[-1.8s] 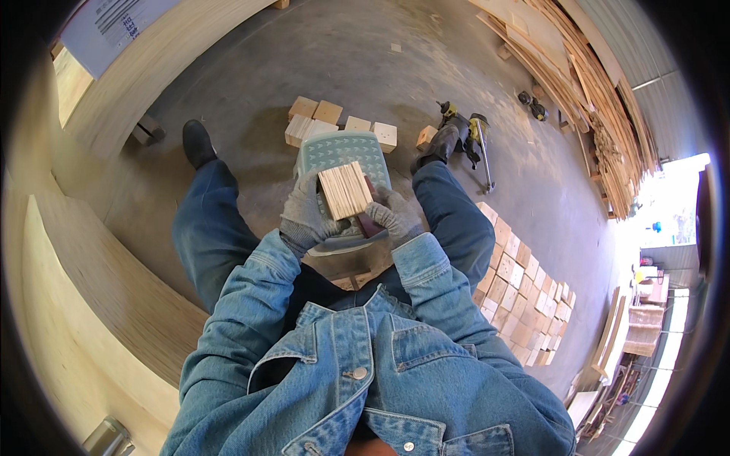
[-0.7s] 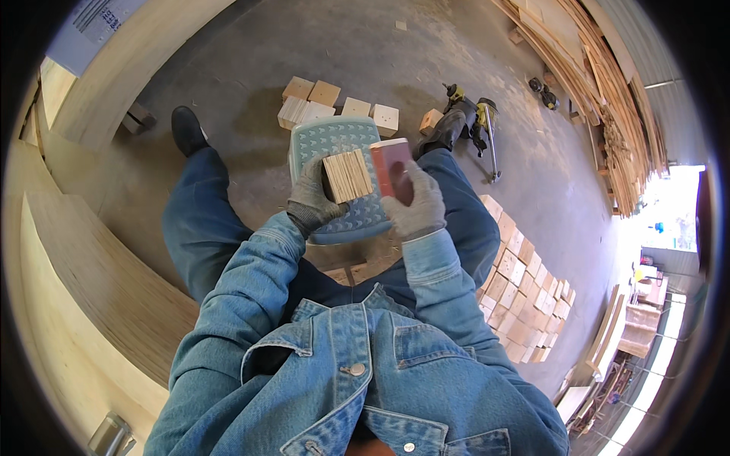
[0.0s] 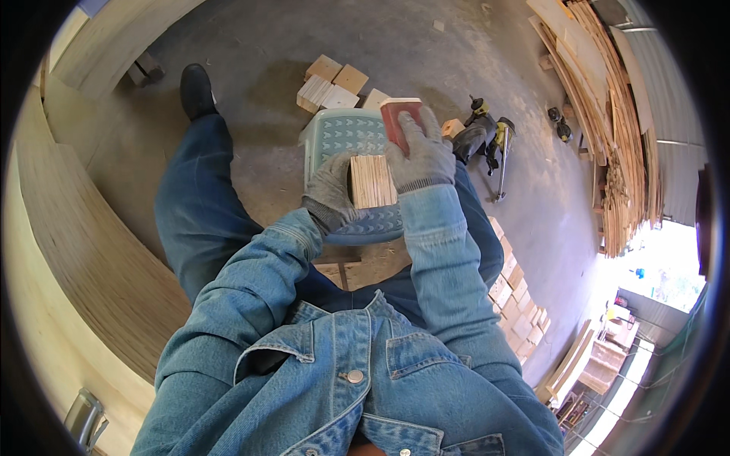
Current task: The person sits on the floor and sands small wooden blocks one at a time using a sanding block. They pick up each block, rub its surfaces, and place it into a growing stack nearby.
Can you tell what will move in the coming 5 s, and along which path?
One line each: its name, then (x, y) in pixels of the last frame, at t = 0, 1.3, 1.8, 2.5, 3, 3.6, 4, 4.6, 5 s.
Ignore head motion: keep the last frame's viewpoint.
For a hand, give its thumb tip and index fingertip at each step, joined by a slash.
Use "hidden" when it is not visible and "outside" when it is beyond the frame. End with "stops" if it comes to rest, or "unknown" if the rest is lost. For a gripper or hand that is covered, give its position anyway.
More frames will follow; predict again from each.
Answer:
red sanding block: (405, 129) (404, 188) (409, 214) (407, 197) (413, 223) (413, 219) (397, 129) (408, 141) (409, 214)
right hand: (391, 151)/(405, 117) (387, 211)/(400, 178) (391, 240)/(405, 210) (390, 221)/(401, 190) (392, 250)/(406, 221) (394, 245)/(409, 216) (386, 152)/(396, 123) (394, 165)/(407, 136) (394, 243)/(404, 212)

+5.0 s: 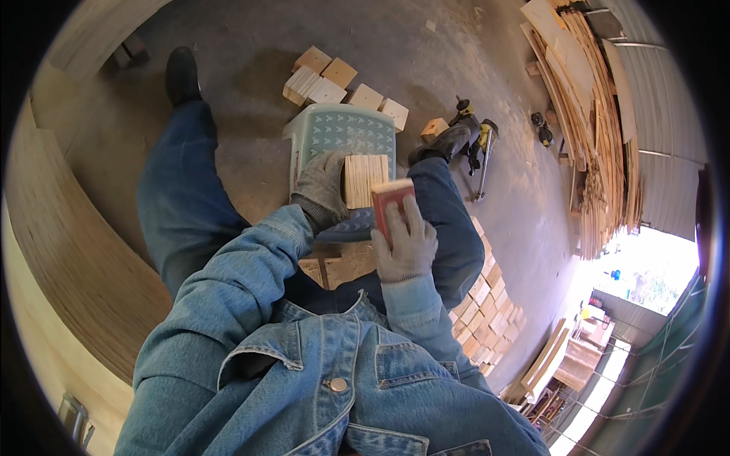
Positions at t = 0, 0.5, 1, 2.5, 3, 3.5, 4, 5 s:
red sanding block: (395, 210) (386, 210) (376, 146) (372, 220) (379, 153) (394, 132) (387, 196) (389, 133)
right hand: (378, 238)/(389, 208) (366, 239)/(379, 209) (361, 175)/(372, 143) (359, 253)/(366, 222) (363, 182)/(376, 150) (381, 158)/(391, 130) (373, 226)/(381, 195) (393, 156)/(393, 128)

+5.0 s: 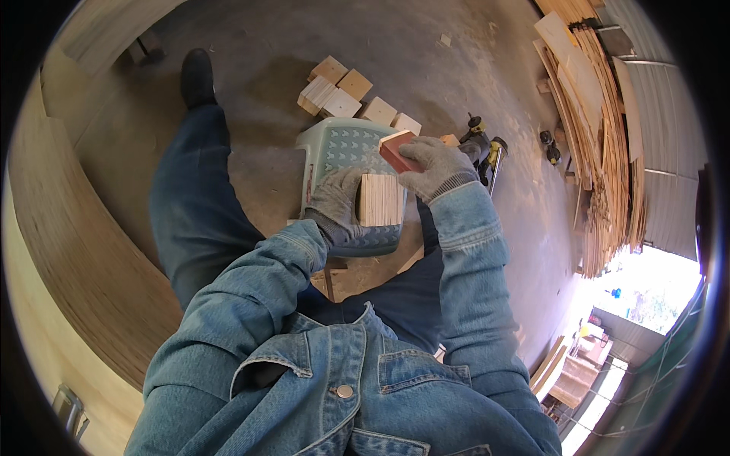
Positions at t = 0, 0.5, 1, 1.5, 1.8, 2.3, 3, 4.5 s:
layered wooden block: (380, 199) (379, 200) (374, 200) (379, 220) (383, 199) (388, 196) (380, 184) (378, 190)
red sanding block: (403, 153) (408, 156) (402, 227) (403, 233) (408, 230) (409, 226) (414, 220) (417, 220)
left hand: (371, 219)/(365, 173) (369, 220)/(363, 171) (364, 222)/(350, 171) (368, 243)/(361, 184) (363, 226)/(368, 168) (369, 218)/(383, 194) (372, 201)/(368, 192) (341, 204)/(330, 138)
right hand: (406, 176)/(407, 148) (408, 177)/(417, 150) (393, 240)/(409, 214) (392, 248)/(408, 225) (396, 244)/(414, 222) (398, 239)/(418, 219) (400, 238)/(420, 216) (403, 230)/(424, 213)

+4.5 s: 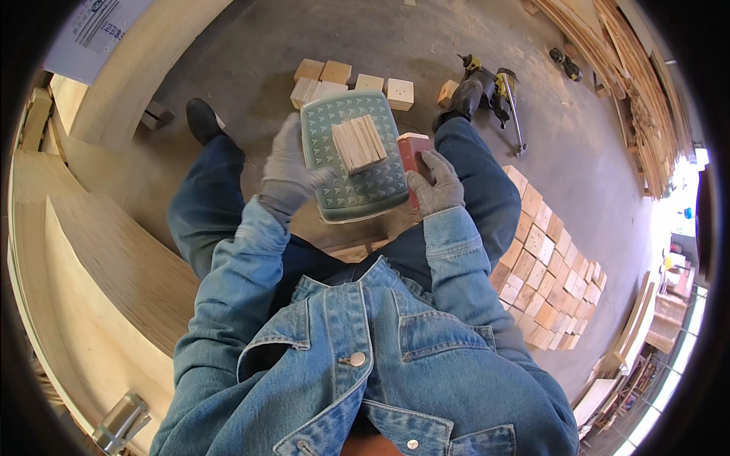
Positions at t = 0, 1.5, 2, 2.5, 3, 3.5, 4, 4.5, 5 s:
red sanding block: (417, 163) (396, 153) (402, 142) (385, 123) (398, 144) (405, 164) (394, 133) (371, 111) (377, 110)
left hand: (331, 169)/(297, 118) (372, 172)/(351, 126) (374, 172)/(351, 125) (370, 169)/(347, 126) (370, 174)/(348, 128) (373, 173)/(350, 130) (371, 177)/(352, 132) stops
right hand: (407, 177)/(423, 154) (388, 185)/(389, 156) (393, 171)/(398, 142) (377, 152)/(382, 124) (387, 174)/(390, 145) (395, 194)/(400, 165) (386, 163)/(389, 137) (367, 137)/(370, 111) (377, 140)/(378, 116)

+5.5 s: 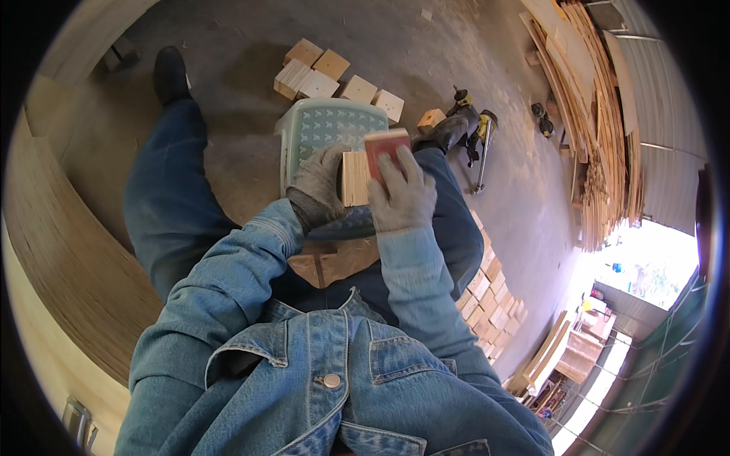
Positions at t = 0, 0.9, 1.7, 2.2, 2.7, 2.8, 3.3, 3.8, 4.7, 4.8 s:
layered wooden block: (359, 178) (362, 180) (360, 181) (363, 181) (363, 180) (368, 182) stops
red sanding block: (389, 158) (396, 190) (392, 160) (397, 156) (396, 152) (403, 176) (404, 173) (403, 157) (407, 194) (404, 176)
left hand: (350, 200)/(346, 149) (351, 203)/(346, 153) (355, 202)/(350, 151) (355, 201)/(349, 151) (354, 202)/(350, 151) (354, 203)/(351, 152) (357, 206)/(354, 156) stops
right hand: (373, 189)/(382, 163) (376, 210)/(388, 186) (375, 186)/(386, 160) (380, 184)/(392, 158) (380, 178)/(392, 153) (382, 202)/(395, 176) (384, 196)/(397, 171) (384, 183)/(396, 159) (386, 215)/(400, 191) (382, 198)/(394, 174)

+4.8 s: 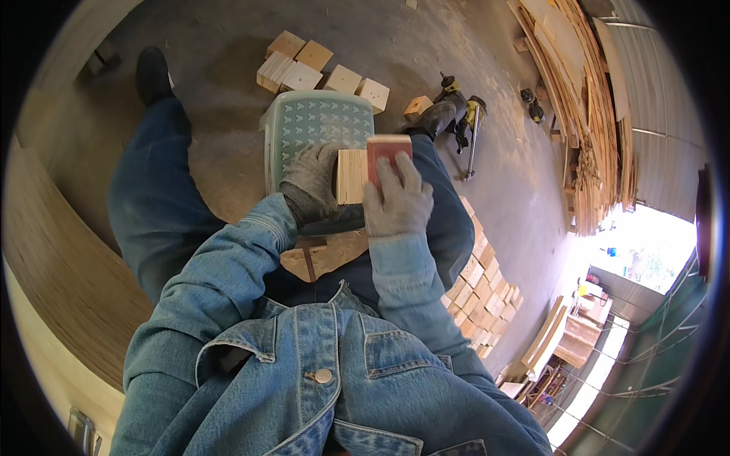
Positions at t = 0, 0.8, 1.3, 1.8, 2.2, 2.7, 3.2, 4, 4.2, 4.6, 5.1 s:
layered wooden block: (356, 177) (357, 175) (357, 178) (357, 177) (357, 177) (360, 177) (351, 175) (345, 177) (359, 169) (341, 185) (355, 177)
red sanding block: (390, 164) (392, 186) (391, 161) (387, 128) (395, 190) (411, 125) (382, 152) (366, 125) (365, 200) (356, 121) (359, 173)
right hand: (369, 187)/(380, 162) (370, 211)/(383, 183) (371, 186)/(383, 159) (371, 154)/(382, 129) (376, 211)/(390, 185) (390, 148)/(405, 121) (368, 182)/(378, 154) (353, 155)/(362, 128) (350, 225)/(357, 197) (343, 153)/(351, 124) (348, 201)/(353, 174)

